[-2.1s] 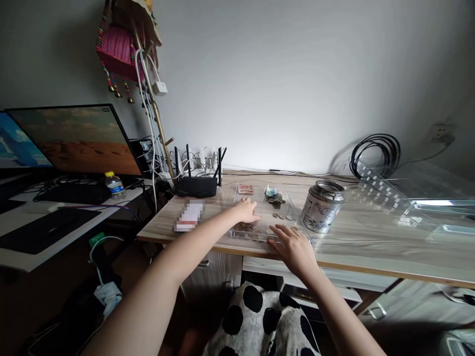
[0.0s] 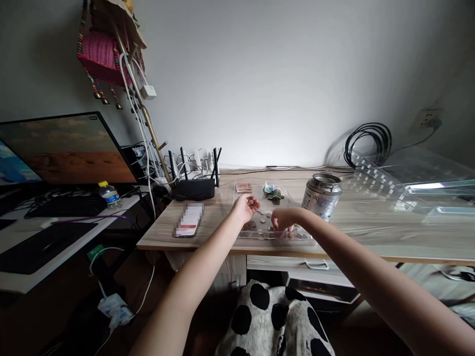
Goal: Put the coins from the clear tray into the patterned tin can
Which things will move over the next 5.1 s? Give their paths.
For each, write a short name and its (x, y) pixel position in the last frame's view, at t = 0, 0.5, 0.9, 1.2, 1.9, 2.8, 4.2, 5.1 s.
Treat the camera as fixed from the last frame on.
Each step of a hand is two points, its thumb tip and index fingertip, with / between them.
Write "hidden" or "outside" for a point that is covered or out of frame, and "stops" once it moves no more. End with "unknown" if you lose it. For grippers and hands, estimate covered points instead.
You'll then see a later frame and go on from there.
handful of coins: (252, 203) (242, 209) (239, 210) (234, 206) (237, 208) (237, 208) (257, 212) (259, 210)
left hand: (250, 195)/(252, 196) (239, 202)/(242, 200) (239, 204)/(242, 200) (231, 200)/(233, 197) (233, 202)/(238, 198) (233, 201)/(236, 201) (258, 207)/(257, 201) (255, 204)/(260, 201)
right hand: (278, 242)/(277, 233) (273, 237)/(272, 233) (255, 199)/(254, 200) (251, 233)/(245, 227) (254, 217)/(256, 215) (260, 234)/(255, 233) (327, 178)/(326, 177) (281, 192)/(276, 190)

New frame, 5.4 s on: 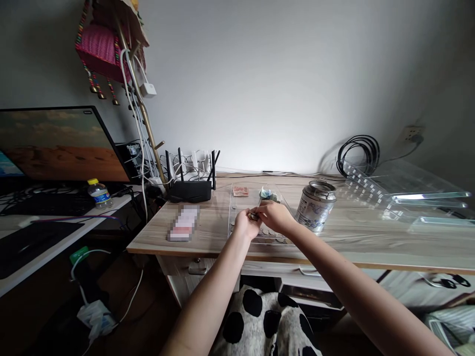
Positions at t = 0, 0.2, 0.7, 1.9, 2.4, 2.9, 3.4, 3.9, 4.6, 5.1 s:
right hand: (260, 214)/(252, 213) (262, 211)/(256, 214) (325, 181)/(323, 182) (267, 209)/(262, 210) (319, 186)/(318, 186) (270, 210)/(264, 205) (265, 210)/(262, 211) (322, 181)/(318, 181) (284, 198)/(278, 195) (290, 190)/(285, 190)

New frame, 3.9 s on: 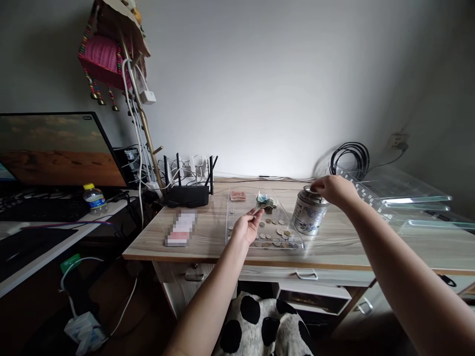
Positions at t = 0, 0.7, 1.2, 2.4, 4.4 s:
right hand: (316, 186)/(313, 186) (281, 202)/(275, 199) (286, 194)/(282, 195) (280, 200)/(276, 200) unknown

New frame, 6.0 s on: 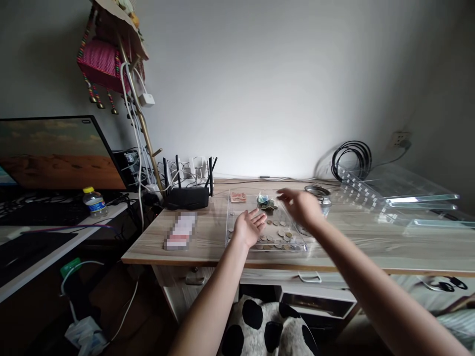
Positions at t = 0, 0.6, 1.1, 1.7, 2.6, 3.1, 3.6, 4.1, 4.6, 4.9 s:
left hand: (249, 210)/(259, 208) (253, 212)/(259, 209) (263, 212)/(269, 211) (285, 236)/(286, 227) (282, 246)/(284, 245) (268, 245)/(272, 241) (265, 249)/(271, 244) (271, 239)/(269, 238) (241, 202)/(242, 206) (237, 207)/(238, 206)

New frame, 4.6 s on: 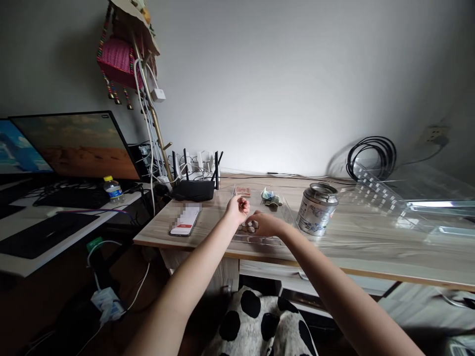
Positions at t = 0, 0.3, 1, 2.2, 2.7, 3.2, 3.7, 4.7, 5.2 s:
handful of coins: (243, 205) (241, 207) (242, 209) (238, 208) (239, 209) (239, 208) (239, 208) (239, 208) (252, 210)
left hand: (243, 196)/(243, 199) (239, 200)/(240, 199) (238, 203)/(241, 201) (232, 201)/(238, 199) (235, 201)/(239, 199) (235, 200)/(239, 199) (235, 200)/(239, 199) (236, 201)/(239, 199) (249, 203)/(254, 201)
right hand: (253, 237)/(248, 223) (254, 239)/(252, 237) (250, 206)/(247, 205) (259, 232)/(255, 221) (267, 229)/(266, 225) (270, 235)/(266, 234) (265, 238)/(262, 236) (269, 241)/(263, 237) (258, 209)/(259, 209)

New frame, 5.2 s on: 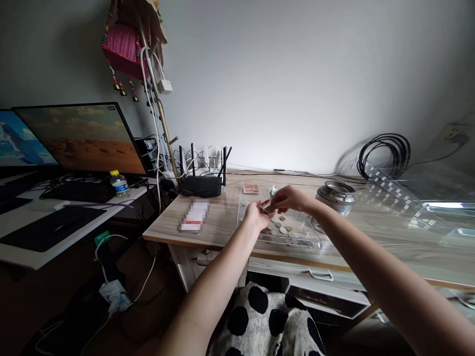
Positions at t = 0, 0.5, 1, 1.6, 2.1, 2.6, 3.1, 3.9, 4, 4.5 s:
left hand: (261, 202)/(266, 200) (266, 207)/(266, 203) (271, 204)/(272, 202) (272, 204)/(273, 201) (270, 207)/(271, 203) (272, 203)/(275, 203) (275, 208)/(277, 205) (271, 204)/(273, 204) (268, 203)/(273, 204) (274, 209)/(273, 203)
right hand: (272, 209)/(272, 208) (322, 183)/(321, 181) (340, 188)/(338, 188) (276, 203)/(276, 203) (334, 184)/(334, 183) (292, 198)/(288, 196) unknown

